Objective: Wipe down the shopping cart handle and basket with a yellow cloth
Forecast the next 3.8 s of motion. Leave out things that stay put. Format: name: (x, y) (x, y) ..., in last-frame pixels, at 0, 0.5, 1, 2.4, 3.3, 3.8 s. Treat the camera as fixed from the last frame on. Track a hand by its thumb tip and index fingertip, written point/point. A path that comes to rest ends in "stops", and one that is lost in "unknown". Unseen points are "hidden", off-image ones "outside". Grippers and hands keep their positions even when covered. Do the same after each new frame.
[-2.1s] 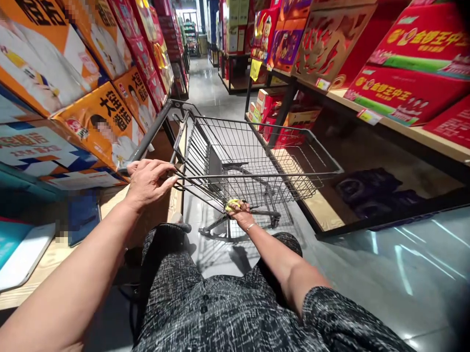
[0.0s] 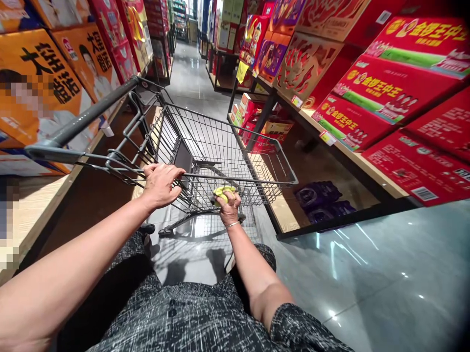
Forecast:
black wire shopping cart: (209, 158) (209, 157) (210, 153) (212, 154) (229, 153) (238, 151)
yellow and grey cloth: (224, 193) (245, 182) (241, 199) (266, 174) (250, 217) (249, 208)
left hand: (178, 185)/(184, 176) (179, 178)/(184, 169) (181, 170)/(187, 162) (201, 164)/(197, 140) (231, 181)/(247, 167) (225, 179)/(241, 166)
right hand: (221, 200)/(216, 197) (243, 188)/(241, 179) (241, 201)/(234, 196) (270, 182)/(264, 172) (243, 228)/(242, 230) (244, 224)/(238, 221)

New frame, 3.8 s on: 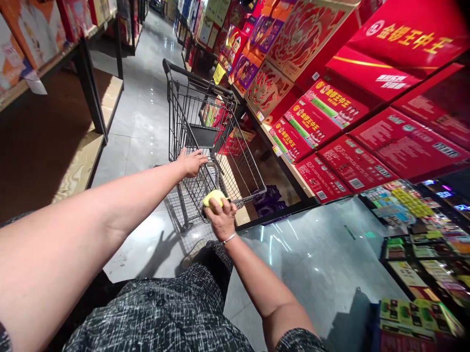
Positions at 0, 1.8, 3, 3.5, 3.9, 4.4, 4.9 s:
black wire shopping cart: (209, 147) (201, 172) (196, 177) (197, 179) (194, 179) (196, 178) (186, 176)
yellow and grey cloth: (214, 199) (149, 231) (149, 216) (156, 223) (156, 234) (147, 233) (112, 198)
left hand: (194, 171)/(211, 162) (159, 176)/(169, 161) (143, 190)/(140, 190) (138, 183)/(142, 182) (147, 205)/(154, 195) (137, 185)/(140, 174) (100, 168)/(128, 163)
right hand: (208, 213)/(203, 211) (145, 249)/(146, 251) (142, 239)/(141, 236) (147, 249)/(152, 248) (148, 252)/(142, 255) (142, 260)/(141, 258) (111, 219)/(99, 215)

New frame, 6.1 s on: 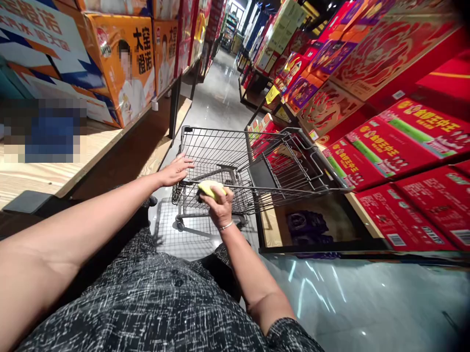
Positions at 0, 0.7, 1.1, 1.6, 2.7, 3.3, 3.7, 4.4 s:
black wire shopping cart: (236, 176) (235, 170) (235, 168) (235, 166) (235, 164) (232, 158) (225, 157) (217, 162)
yellow and grey cloth: (211, 189) (207, 184) (218, 173) hidden (266, 175) (234, 163) (271, 177) (194, 192)
left hand: (189, 173)/(195, 169) (192, 171)/(191, 167) (196, 161)/(193, 162) (196, 160)/(199, 162) (194, 165)/(197, 159) (204, 166)/(208, 158) (202, 159)/(206, 152) (195, 156)/(193, 162)
right hand: (206, 200)/(201, 197) (205, 193)/(203, 193) (213, 182)/(209, 182) unknown

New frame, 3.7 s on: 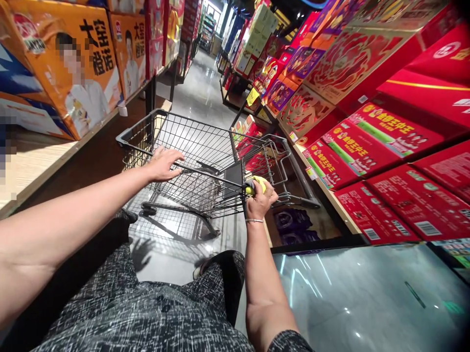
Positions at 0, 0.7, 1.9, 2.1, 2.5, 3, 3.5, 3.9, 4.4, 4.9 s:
black wire shopping cart: (207, 166) (198, 173) (197, 174) (197, 172) (202, 168) (201, 166) (200, 169) (202, 170) (193, 166) (198, 168)
yellow and grey cloth: (256, 185) (175, 206) (231, 206) (270, 205) (215, 217) (288, 210) (292, 210) (269, 215) (229, 183) (233, 189)
left hand: (181, 171)/(185, 162) (172, 168)/(171, 174) (186, 179)/(188, 176) (190, 180)/(187, 176) (221, 201)/(225, 185) (225, 199)/(225, 191) (224, 198)/(221, 195) (207, 180)/(206, 182) (220, 213)/(222, 198) (191, 182)/(192, 180)
right hand: (256, 195)/(251, 182) (171, 216)/(171, 218) (226, 217)/(222, 216) (258, 214)/(256, 208) (216, 223)/(212, 225) (278, 217)/(274, 208) (305, 222)/(291, 204) (279, 228)/(269, 210) (238, 179)/(226, 177) unknown

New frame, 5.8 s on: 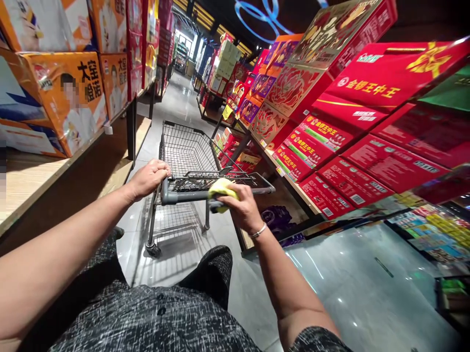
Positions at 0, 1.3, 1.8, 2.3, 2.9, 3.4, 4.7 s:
black wire shopping cart: (189, 168) (188, 168) (186, 170) (193, 168) (189, 171) (188, 171) (196, 179)
yellow and grey cloth: (222, 193) (241, 191) (224, 190) (197, 189) (179, 178) (182, 175) (177, 171)
left hand: (169, 172)/(167, 179) (161, 169)/(156, 161) (181, 174)/(181, 161) (185, 199)/(178, 181) (168, 182)/(162, 171) (158, 161)/(151, 165) (137, 132)/(146, 122)
right hand: (229, 199)/(218, 198) (252, 198)/(242, 187) (228, 196)/(221, 182) (202, 195)/(193, 188) (188, 182)/(177, 176) (191, 180)/(181, 178) (178, 175)/(175, 176)

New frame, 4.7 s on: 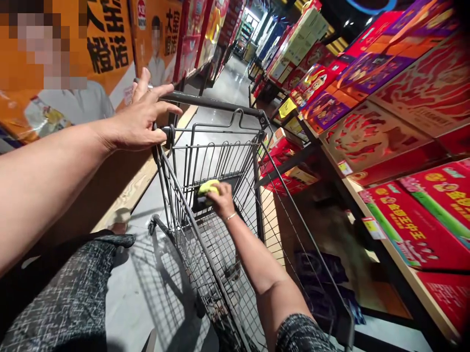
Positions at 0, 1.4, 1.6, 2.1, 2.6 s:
yellow and grey cloth: (209, 190) (258, 179) (270, 162) (215, 218) (209, 228)
left hand: (163, 132)/(180, 115) (194, 147)/(175, 101) (210, 162)/(214, 128) (215, 170)/(217, 164) (212, 169)/(213, 166)
right hand: (209, 196)/(204, 195) (259, 185)/(254, 180) (266, 171)/(262, 167) (216, 224)/(213, 216) (212, 233)/(208, 229)

